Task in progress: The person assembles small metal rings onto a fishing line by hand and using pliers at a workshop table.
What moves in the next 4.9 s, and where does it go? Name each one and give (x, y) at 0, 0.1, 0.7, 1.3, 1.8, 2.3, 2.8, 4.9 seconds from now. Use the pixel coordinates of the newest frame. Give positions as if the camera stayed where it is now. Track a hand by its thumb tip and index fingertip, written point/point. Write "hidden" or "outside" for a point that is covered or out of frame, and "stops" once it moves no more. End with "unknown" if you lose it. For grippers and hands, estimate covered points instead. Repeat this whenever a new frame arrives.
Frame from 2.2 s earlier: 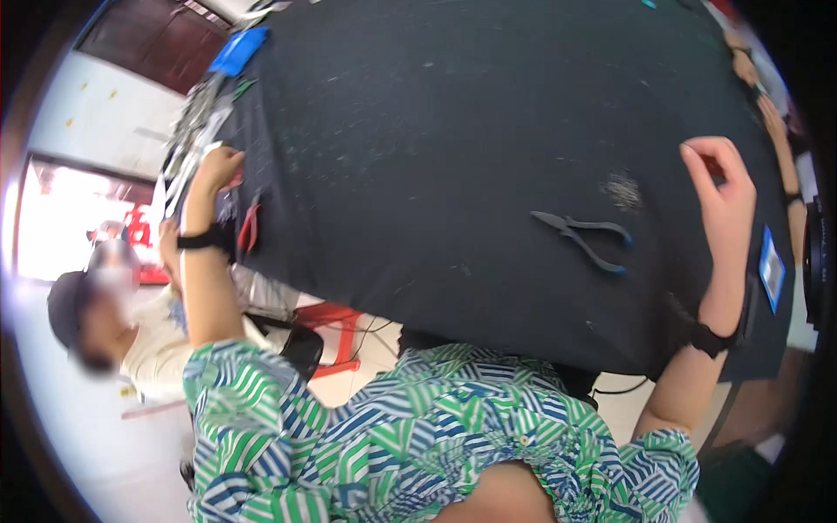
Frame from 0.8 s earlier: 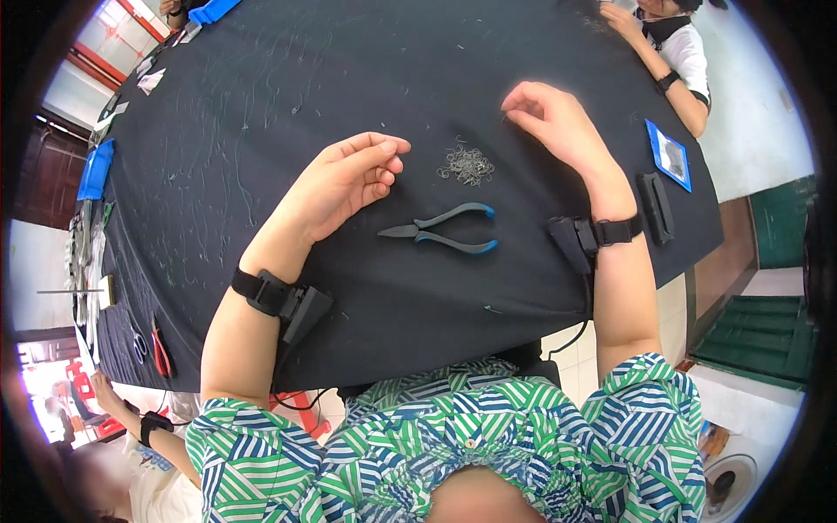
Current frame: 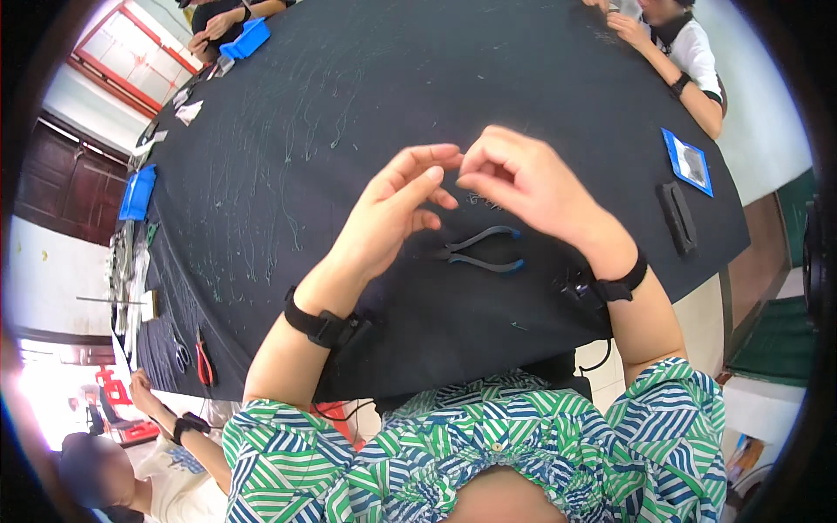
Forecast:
thin green fishing line: hidden (452, 187) (456, 182) (453, 181) (441, 173) (417, 256) (407, 271) (421, 252)
left hand: (438, 166)/(451, 155) (442, 169)/(469, 166) (446, 184)/(454, 193) (449, 186)/(452, 195) (409, 173)/(396, 173) (433, 174)/(448, 161) (449, 184)/(450, 188) (441, 175)/(446, 182)
right hand: (471, 184)/(476, 174) (466, 195)/(473, 185) (469, 186)/(474, 179) (474, 189)/(468, 180) (483, 182)/(486, 174) (479, 177)/(478, 172) (493, 170)/(491, 165) (463, 185)/(468, 181)

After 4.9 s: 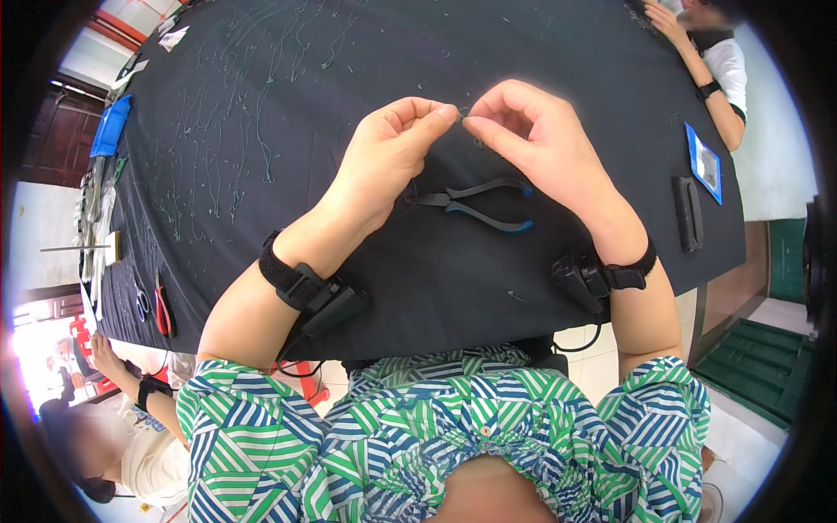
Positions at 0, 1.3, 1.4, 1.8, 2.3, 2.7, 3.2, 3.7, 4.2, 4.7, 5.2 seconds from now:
thin green fishing line: (413, 196) (416, 205) (416, 205) (415, 203) (413, 203) (412, 204) (412, 203) (418, 199) (512, 102) (488, 119) (475, 165)
small metal hook ring: (464, 114) (472, 131) (471, 129) (473, 131) (469, 128) (472, 126) (473, 128) (466, 94) (453, 115) (463, 132) (472, 138)
left hand: (450, 110)/(453, 121) (463, 126)/(468, 139) (462, 126)/(468, 140) (464, 127)/(466, 139) (462, 124)/(464, 136) (465, 126)/(465, 130) (464, 128)/(462, 133) (446, 94)/(459, 100) (440, 108)/(447, 116) (453, 126)/(455, 134) (462, 136)/(464, 140)
right hand: (476, 125)/(480, 122) (492, 137)/(497, 128) (494, 137)/(495, 129) (487, 145)/(489, 124) (486, 137)/(490, 124) (491, 134)/(494, 122) (494, 131)/(493, 114) (437, 185)/(426, 178) (602, 44)/(594, 60) (540, 77)/(527, 81) (491, 132)/(482, 120)

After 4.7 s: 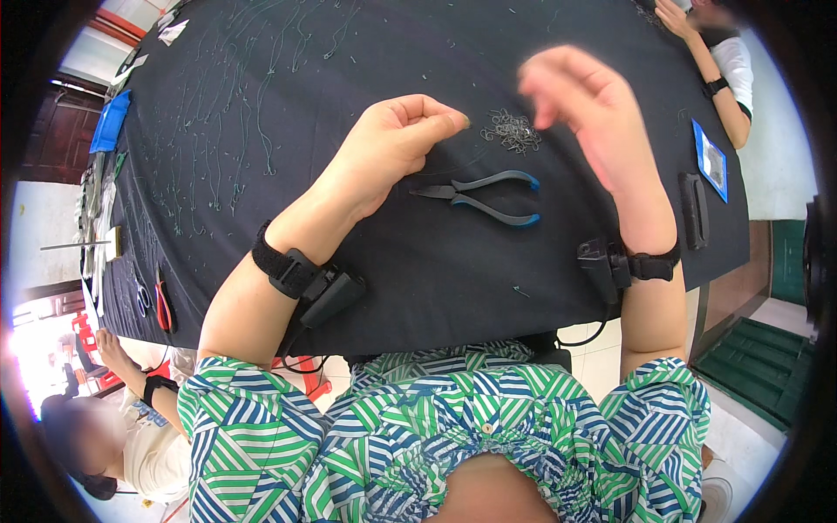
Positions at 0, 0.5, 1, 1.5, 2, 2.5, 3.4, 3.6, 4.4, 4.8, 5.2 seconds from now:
thin green fishing line: (494, 111) (481, 157) (478, 158) (477, 160) (478, 160) (477, 159) (480, 164) (479, 164) (484, 156) stops
small metal hook ring: (468, 124) (478, 130) stops
left hand: (458, 117)/(460, 126) (468, 128)/(469, 132) (472, 128)/(474, 131) stops
right hand: (549, 69)/(535, 73) (498, 124)/(488, 112) (496, 116)/(494, 117) (495, 124)/(495, 125) (495, 127)/(498, 129) (495, 120)/(495, 122) (494, 124)/(496, 127) (496, 130)/(498, 130) (504, 117)/(506, 115) stops

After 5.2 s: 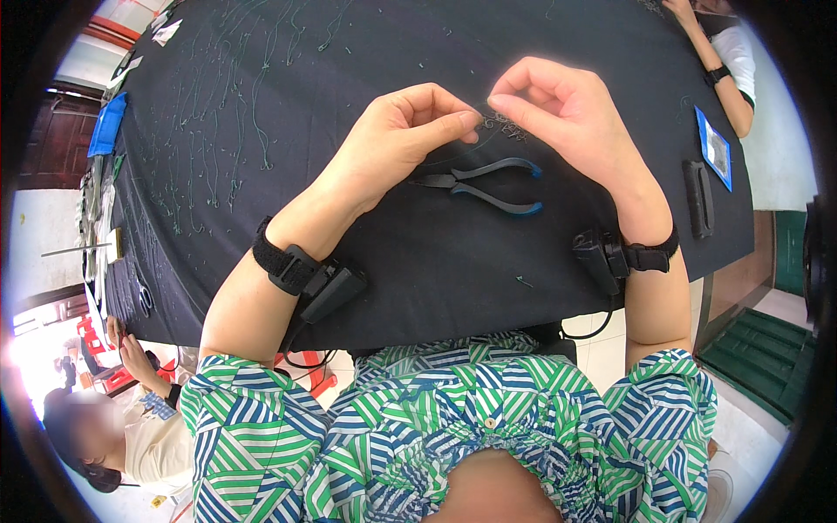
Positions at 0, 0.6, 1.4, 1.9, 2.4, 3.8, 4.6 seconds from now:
thin green fishing line: (481, 144) (481, 144) (478, 147) (478, 147) (477, 146) (462, 153) (469, 148)

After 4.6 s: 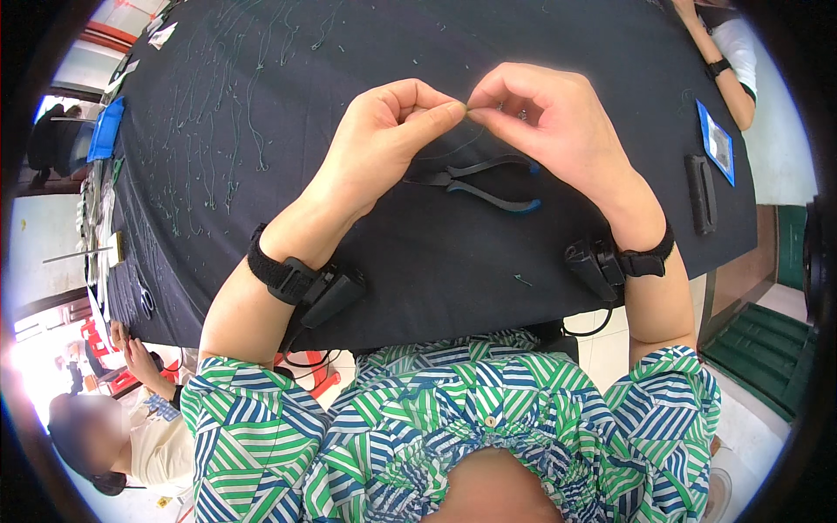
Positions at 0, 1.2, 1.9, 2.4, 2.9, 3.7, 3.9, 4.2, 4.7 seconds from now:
thin green fishing line: (466, 144) (467, 146) (463, 101) (449, 96) (448, 105) (462, 127) (454, 124) (443, 135) (445, 132)
small metal hook ring: (466, 109) (456, 96) (460, 97) (445, 85) (445, 90) (462, 133) (453, 126) (439, 107) (440, 109)
left hand: (461, 108)/(460, 112) (448, 99)/(449, 102) (452, 99)/(452, 105) (436, 86)/(440, 89) (439, 89)/(438, 95) (455, 137)/(445, 140) (446, 128)/(438, 135) (432, 108)/(427, 115) (433, 113)/(428, 119)
right hand: (481, 116)/(487, 107) (493, 108)/(473, 84) (474, 106)/(461, 106) (462, 108)/(455, 111) (462, 126)/(474, 123) (470, 124)/(468, 122) (460, 124)/(461, 127) (457, 139)/(464, 140) (461, 162)/(470, 152)

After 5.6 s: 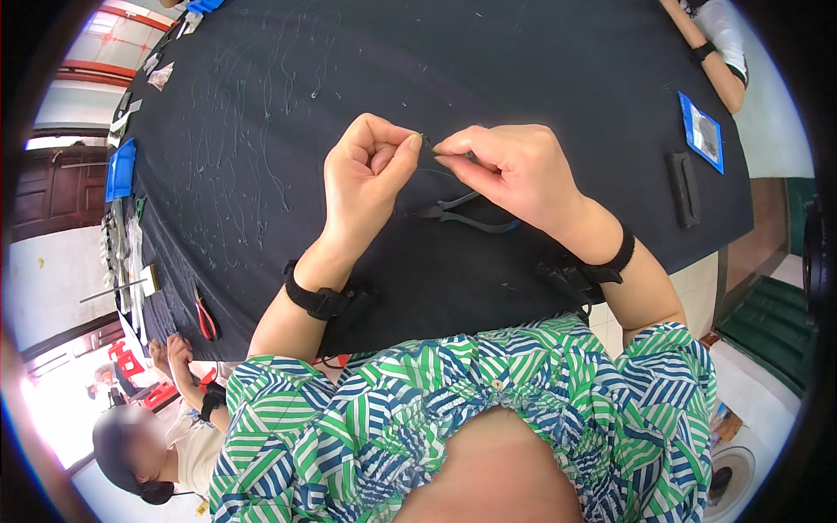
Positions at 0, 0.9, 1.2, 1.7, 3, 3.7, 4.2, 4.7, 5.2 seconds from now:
thin green fishing line: (437, 170) (424, 162) (429, 163) (431, 168) (438, 169) (440, 160) (455, 135) (440, 174) (444, 171)
small metal hook ring: (422, 137) (415, 157) (421, 154) (429, 162) (440, 174) (415, 161) (423, 164) (430, 167) (438, 171)
left hand: (415, 139)/(409, 143) (409, 162)/(403, 168) (413, 159)/(409, 162) (421, 169)/(413, 170) (431, 182)/(422, 180) (408, 168)/(403, 170) unknown
right hand: (452, 161)/(448, 152) (448, 179)/(452, 172) (450, 179)/(455, 170) (457, 188)/(453, 176) (451, 170)/(448, 162) (475, 162)/(477, 156) (506, 102)/(495, 102) (452, 183)/(448, 170) (462, 177)/(459, 167)

